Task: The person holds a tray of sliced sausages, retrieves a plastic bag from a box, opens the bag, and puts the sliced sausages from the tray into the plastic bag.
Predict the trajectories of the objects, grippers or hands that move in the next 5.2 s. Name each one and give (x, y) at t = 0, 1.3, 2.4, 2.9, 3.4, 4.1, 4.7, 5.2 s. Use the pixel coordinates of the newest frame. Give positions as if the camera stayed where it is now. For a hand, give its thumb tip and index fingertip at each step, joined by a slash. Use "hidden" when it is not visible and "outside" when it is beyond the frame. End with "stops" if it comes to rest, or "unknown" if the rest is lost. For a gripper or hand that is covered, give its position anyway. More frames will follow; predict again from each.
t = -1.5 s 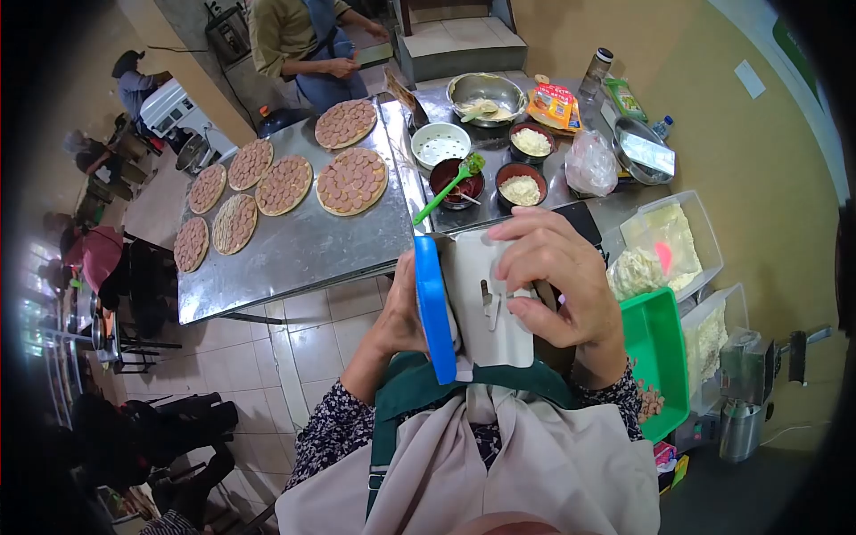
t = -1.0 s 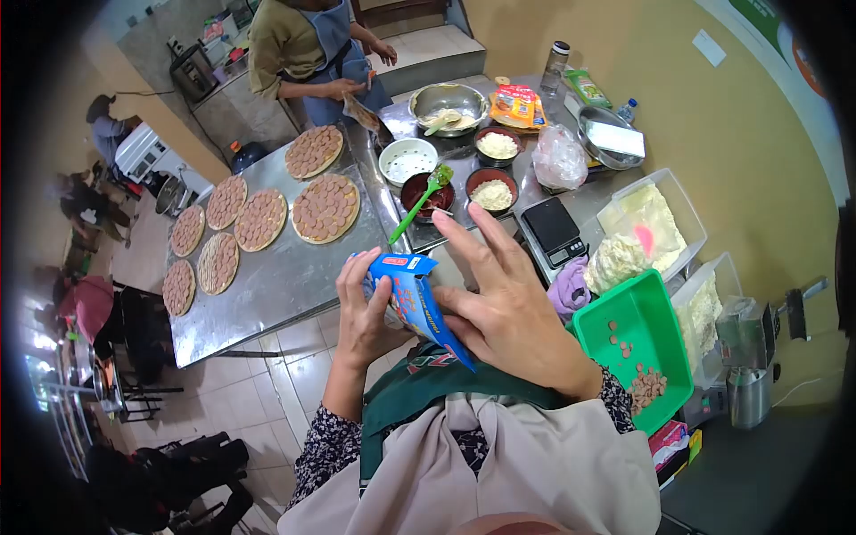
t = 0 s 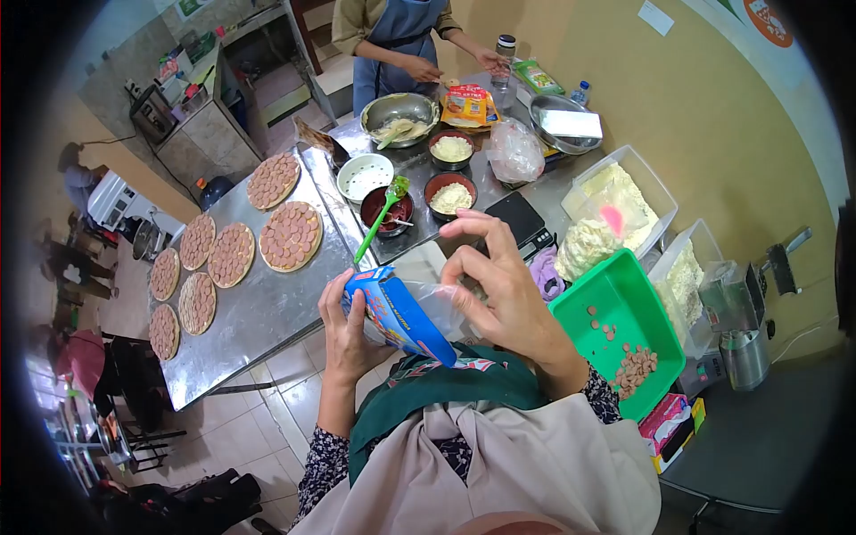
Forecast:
blue cardboard box of plastic bags: (399, 316) (422, 270) (511, 93) (509, 111) stops
clear plastic bag: (439, 305) (585, 237) (531, 122) (514, 118) (554, 214) (518, 305) (476, 317) (447, 348)
left hand: (398, 332)/(359, 286) (426, 310)/(388, 244) (392, 374)/(383, 359) (402, 443)/(393, 443) (455, 349)/(455, 341) (519, 335)/(496, 279) (443, 320)/(447, 315) (423, 329)/(417, 342)
right hand: (447, 292)/(457, 283) (599, 194)/(573, 183) (529, 93)/(528, 98) (515, 87)/(513, 98) (563, 166)/(555, 152) (525, 264)/(515, 246) (475, 286)/(465, 267) (441, 345)/(417, 304)

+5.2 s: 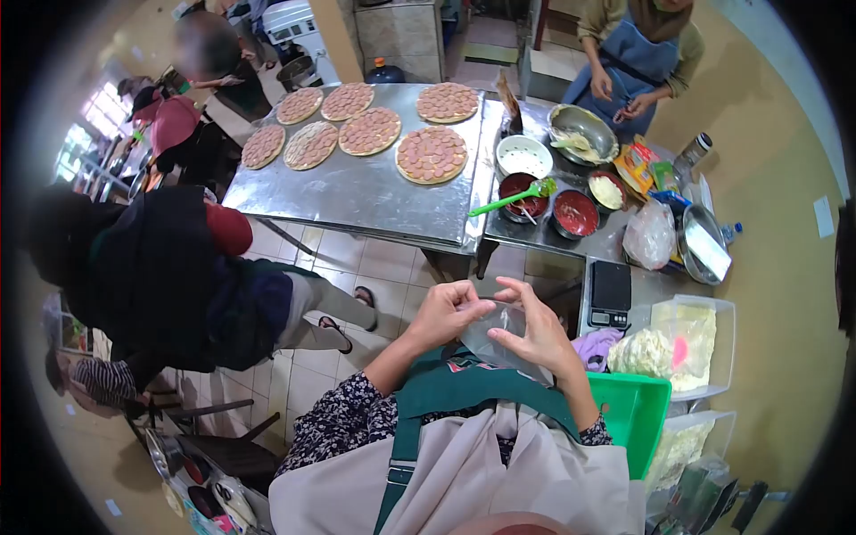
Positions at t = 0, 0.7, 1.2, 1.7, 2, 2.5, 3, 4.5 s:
clear plastic bag: (495, 334) (493, 314) (501, 306) (506, 282) (510, 278) (512, 291) (516, 296) (528, 286)
left hand: (489, 305)/(475, 311) (468, 291)/(474, 281) (485, 273)/(481, 279) (496, 279)/(503, 273) (499, 302)/(507, 305) (494, 303)/(502, 303) (495, 307)/(499, 300) (495, 299)/(504, 284)
right hand: (494, 328)/(505, 282) (509, 280)/(511, 290) (520, 288)/(523, 282) (532, 275)/(532, 280) (538, 267)/(533, 276) (548, 272)/(536, 279) (552, 279)/(545, 278) (570, 269)/(569, 257)

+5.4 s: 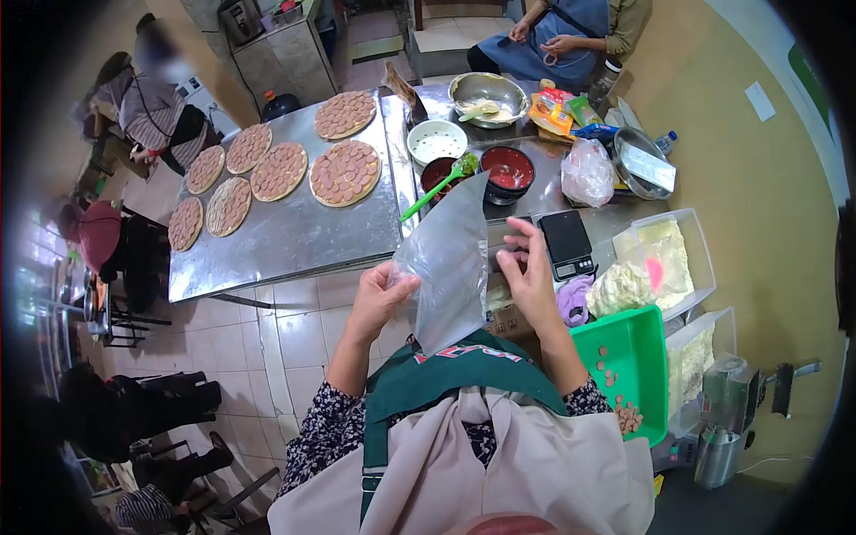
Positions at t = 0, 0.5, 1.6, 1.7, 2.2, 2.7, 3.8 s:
clear plastic bag: (448, 265) (431, 286) (421, 269) (420, 271) (423, 275) (482, 310) (549, 339)
left hand: (417, 279)/(415, 279) (433, 288)/(432, 275) (390, 274)/(385, 257) (392, 275)/(387, 258) (398, 289)/(389, 245) (464, 317)/(467, 296) (537, 335)/(551, 320)
right hand: (499, 255)/(511, 222) (451, 294)/(456, 284) (459, 258)/(458, 246) (455, 259)/(455, 256) (438, 268)/(443, 270) (501, 300)/(502, 303) (602, 420)/(603, 415)

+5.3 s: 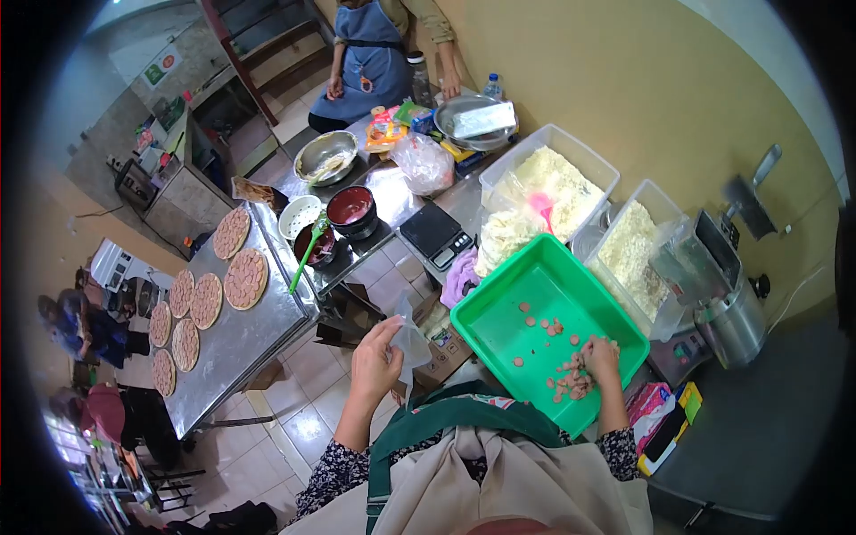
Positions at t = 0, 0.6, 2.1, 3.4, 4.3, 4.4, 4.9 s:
clear plastic bag: (408, 344) (420, 345) (422, 351) (415, 355) (417, 357) stops
pile of sausage slices: (575, 379) (595, 368) (595, 368) (587, 362) (582, 368) (581, 368) (578, 376)
left hand: (394, 348)/(400, 323) (399, 341)/(411, 318) (402, 356)/(411, 334) (397, 358)/(404, 336) (400, 358)/(407, 334) (401, 361)/(408, 337) (405, 364)/(412, 337)
right hand: (586, 348)/(587, 350) (595, 336)/(593, 338) outside (572, 363)/(584, 346) (579, 360)/(578, 351) (580, 362)/(579, 354) (590, 348)/(584, 340)

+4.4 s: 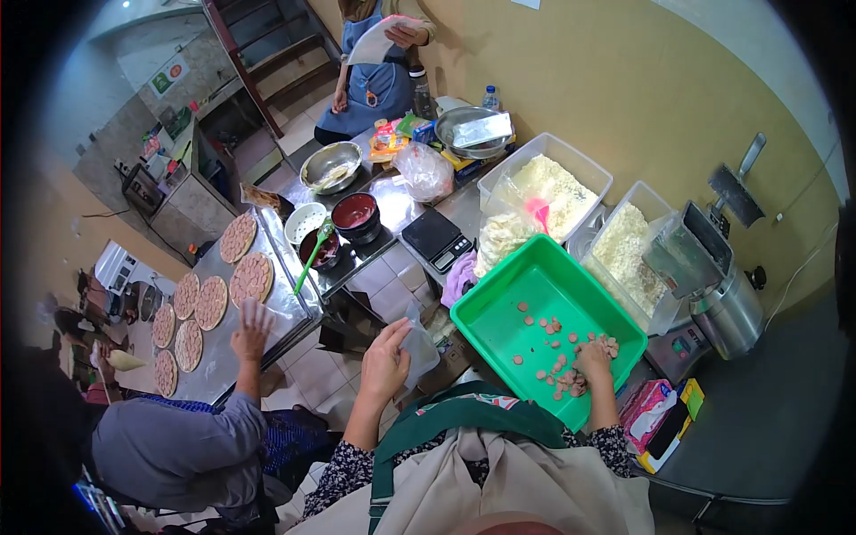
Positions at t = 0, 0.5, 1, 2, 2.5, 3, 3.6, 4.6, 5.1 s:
clear plastic bag: (419, 348) (421, 352) (416, 349) (410, 343) (414, 336) hidden hidden (417, 346) (431, 331)
right hand: (579, 360)/(578, 352) (589, 345)/(583, 338) (574, 347)/(576, 335) (558, 327)/(565, 323) (564, 337)/(568, 322) (563, 335)/(567, 328) (582, 342)/(584, 339) (578, 367)/(581, 347) (593, 365)/(593, 365)

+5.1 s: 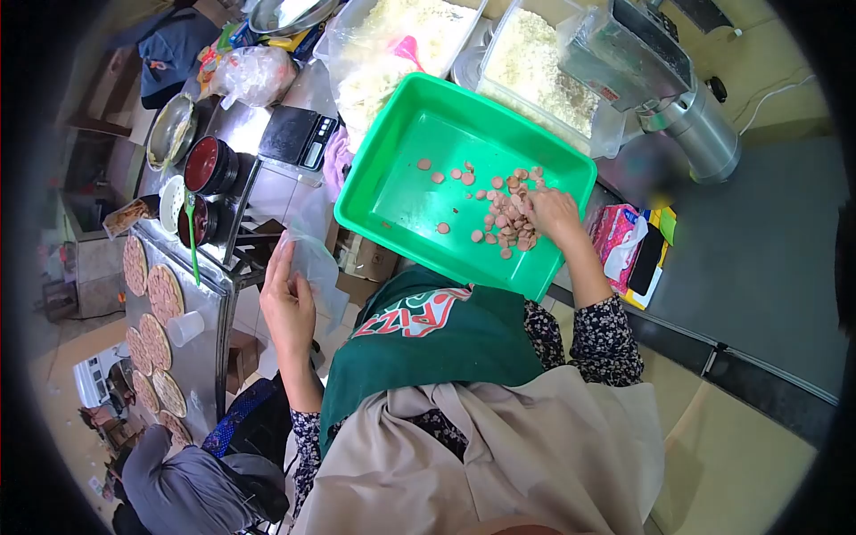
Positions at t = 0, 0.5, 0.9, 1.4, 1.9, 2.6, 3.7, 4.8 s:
pile of sausage slices: (514, 214) (513, 217) (510, 216) (513, 210) (509, 214) (513, 210) (581, 230) (513, 216)
left hand: (293, 274)/(290, 239) (297, 277)/(294, 243) (297, 279)/(293, 246) (298, 281)/(294, 248) (297, 283)/(291, 249) (304, 289)/(297, 252) (307, 278)/(303, 240) (292, 276)/(291, 240)
right hand: (534, 210)/(535, 209) (533, 216)/(529, 214) (527, 228)/(524, 227) (516, 245)/(517, 244) (521, 231)/(520, 229) (502, 219)/(500, 206) (580, 464)/(547, 448) (503, 192)/(512, 160)

